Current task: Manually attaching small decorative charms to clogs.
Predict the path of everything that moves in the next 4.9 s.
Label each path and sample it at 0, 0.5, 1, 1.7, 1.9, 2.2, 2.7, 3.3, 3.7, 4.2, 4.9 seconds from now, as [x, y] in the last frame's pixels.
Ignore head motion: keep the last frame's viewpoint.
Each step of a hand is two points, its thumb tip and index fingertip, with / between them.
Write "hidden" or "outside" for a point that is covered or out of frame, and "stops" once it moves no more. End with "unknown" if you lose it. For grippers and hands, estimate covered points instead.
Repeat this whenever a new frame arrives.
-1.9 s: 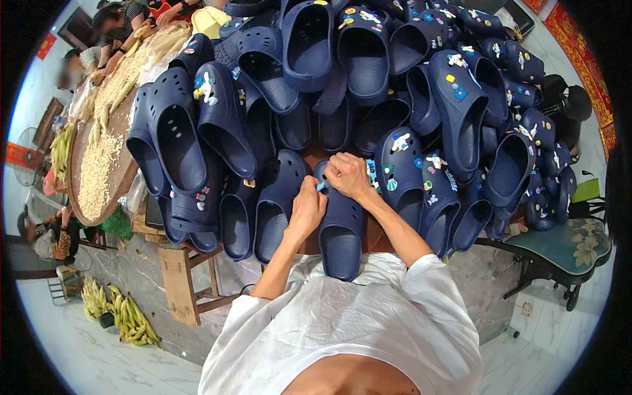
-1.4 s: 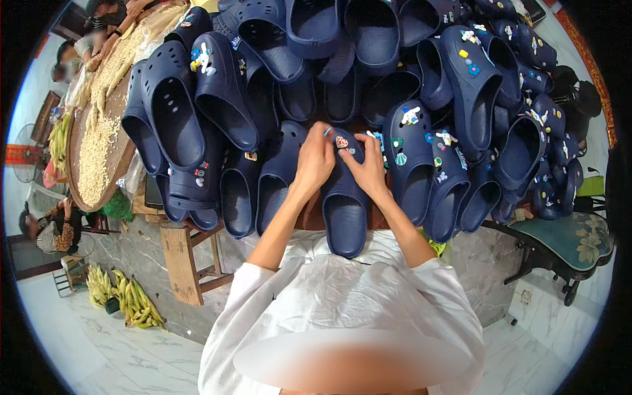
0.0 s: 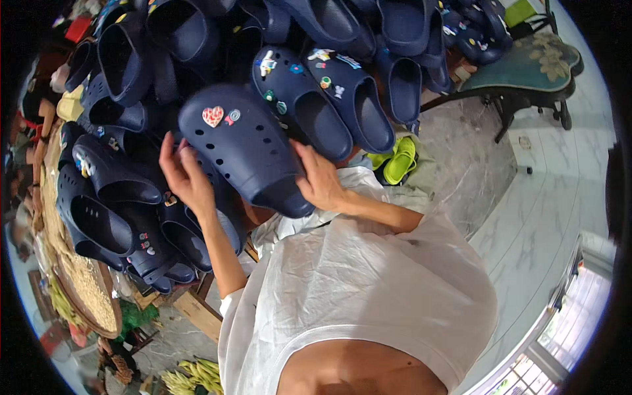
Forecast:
navy clog with heart charm: [245, 148] [441, 148] [406, 172] [398, 174] stops
plain navy clog: [223, 209] [223, 209] [223, 209] [223, 209] [223, 209] [210, 196] [232, 191] [296, 150] [457, 131] [404, 195] [394, 188]
left hand: [186, 149]/[173, 135] [193, 194]/[188, 182] [195, 210]/[190, 198] [197, 226]/[191, 217] [196, 234]/[186, 225] [194, 230]/[176, 225] [192, 221]/[182, 217] [179, 214]/[159, 214] [178, 203]/[163, 198] [180, 217]/[169, 210] [214, 204]/[206, 192]
right hand: [301, 177]/[299, 140] [436, 156]/[437, 156] [386, 178]/[390, 175] [378, 167]/[380, 165] [316, 183]/[314, 178] [233, 222]/[227, 175] [253, 190]/[239, 156] [336, 139]/[321, 115] [446, 146]/[451, 141] [429, 189]/[428, 191] [372, 114]/[373, 115]

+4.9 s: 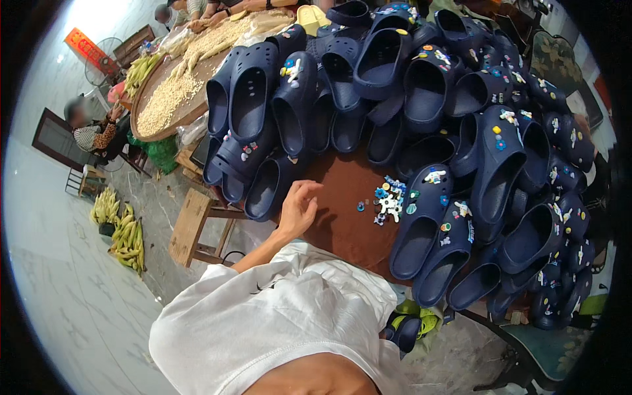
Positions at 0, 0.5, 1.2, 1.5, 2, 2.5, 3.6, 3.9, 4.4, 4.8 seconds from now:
navy clog with yellow charm: [382, 57] [382, 57] [382, 57] [382, 57] [383, 59] [379, 126] [333, 194] stops
plain navy clog: [221, 91] [221, 91] [221, 91] [222, 81] [224, 80] [224, 83] [319, 125] [366, 208] [465, 291] [447, 364]
plain navy clog: [252, 93] [252, 93] [252, 93] [254, 89] [256, 90] [258, 86] [246, 77] [344, 146] [410, 230] [419, 233]
left hand: [313, 198]/[320, 187] [313, 189]/[321, 178] [247, 110]/[233, 93] [243, 95]/[231, 79] [247, 92]/[234, 76] [242, 90]/[235, 80] [256, 139]/[263, 97] [332, 206]/[359, 171] [379, 267]/[406, 238] [376, 246]/[396, 231]
right hand: [440, 279]/[439, 280] [443, 304]/[444, 305] [416, 234]/[417, 232] [379, 119]/[391, 94] [371, 105]/[381, 88] [367, 211]/[364, 200] [325, 244]/[345, 219] [314, 260]/[338, 234] [419, 319]/[429, 314] [441, 368]/[445, 360]

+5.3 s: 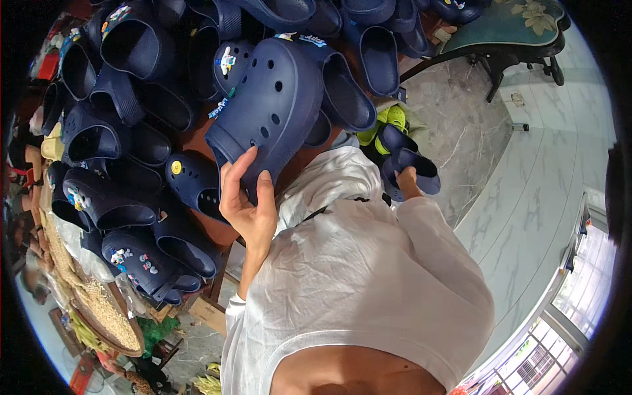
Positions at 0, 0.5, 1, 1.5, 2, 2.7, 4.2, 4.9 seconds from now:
navy clog with yellow charm: [196, 183] [196, 183] [196, 183] [196, 183] [196, 183] [196, 183] [188, 214] [177, 230]
plain navy clog: [417, 172] [402, 168] [359, 210] [359, 210] [359, 210] hidden hidden hidden
plain navy clog: [267, 114] [266, 119] [362, 117] [423, 138] [416, 150] [401, 146] [354, 157] [354, 157]
left hand: [266, 175]/[255, 150] [267, 175]/[262, 162] [363, 182]/[374, 171] [392, 178]/[403, 168] [210, 198]/[209, 183] [215, 209]/[210, 195] [203, 219]/[190, 203] [172, 208]/[153, 201]
right hand: [396, 173]/[404, 169] [402, 159]/[404, 160] [419, 117]/[408, 109] [465, 156]/[456, 148] [446, 163]/[440, 162] [416, 138]/[418, 142] [242, 223]/[218, 189] [246, 221]/[227, 186]

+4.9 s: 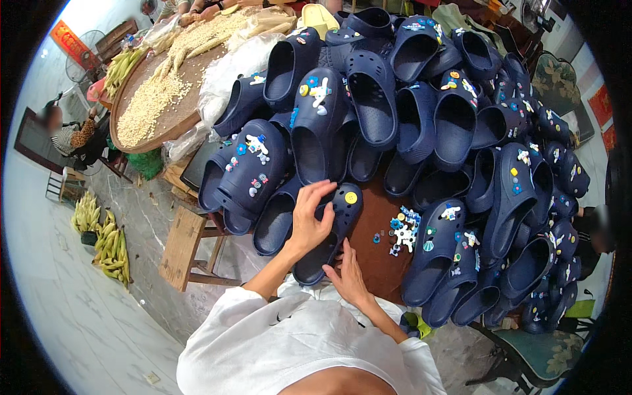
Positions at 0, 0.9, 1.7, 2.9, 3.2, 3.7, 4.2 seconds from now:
navy clog with open holes: [372, 97] [371, 96] [361, 237] [356, 251] [360, 249] [362, 252] [365, 247]
blue flower charm: [376, 239] [376, 239] hidden hidden hidden hidden [395, 230]
left hand: [328, 205]/[333, 185] [386, 142]/[382, 130] [344, 304]/[350, 291] [340, 262]/[354, 253] [342, 263]/[356, 256] [344, 265]/[356, 259] [364, 274]/[363, 261]
right hand: [324, 267]/[347, 240] [359, 256]/[363, 243] [388, 238]/[390, 227] [383, 250]/[393, 233] [401, 238]/[404, 219] [402, 230]/[403, 217] [397, 232]/[399, 226]

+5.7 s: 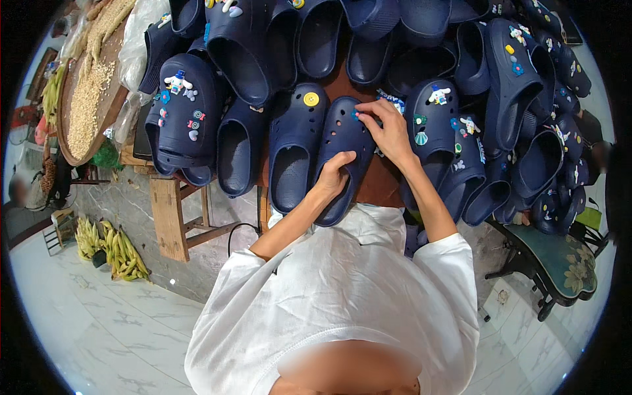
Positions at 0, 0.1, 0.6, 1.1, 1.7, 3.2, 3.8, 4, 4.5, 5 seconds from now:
left hand: [348, 156]/[357, 151] [346, 156]/[356, 150] [351, 157]/[356, 154] [358, 155]/[364, 151] [357, 153]/[365, 153] [356, 166]/[357, 152] [356, 169]/[357, 161] [355, 169]/[354, 166] [357, 169]/[358, 165] [355, 168]/[360, 156]
right hand: [361, 117]/[362, 110] [361, 118]/[362, 109] [359, 119]/[361, 111] [361, 120]/[365, 108] [383, 139]/[382, 124] [371, 138]/[371, 133] [362, 129]/[367, 125] [362, 130]/[366, 126] [364, 132]/[367, 128] [362, 137]/[365, 128]

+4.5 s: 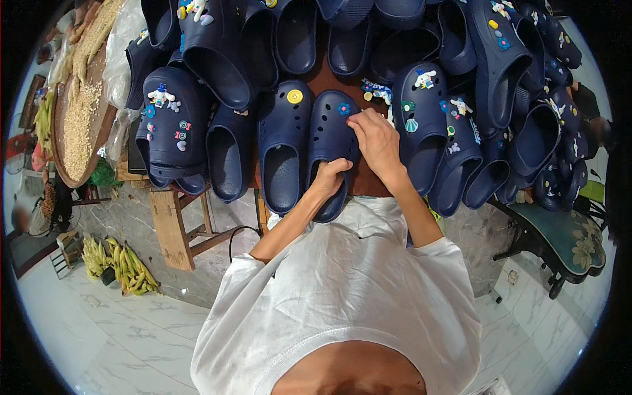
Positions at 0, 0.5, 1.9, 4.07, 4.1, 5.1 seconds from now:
small gray charm: hidden hidden [370, 142] [356, 138] stops
left hand: [349, 162]/[349, 157] [347, 161]/[351, 148] [347, 153]/[346, 141] stops
right hand: [352, 124]/[354, 119] [350, 130]/[352, 120] [373, 151]/[376, 140] [359, 146]/[358, 138] [358, 146]/[358, 139] [353, 144]/[360, 133]

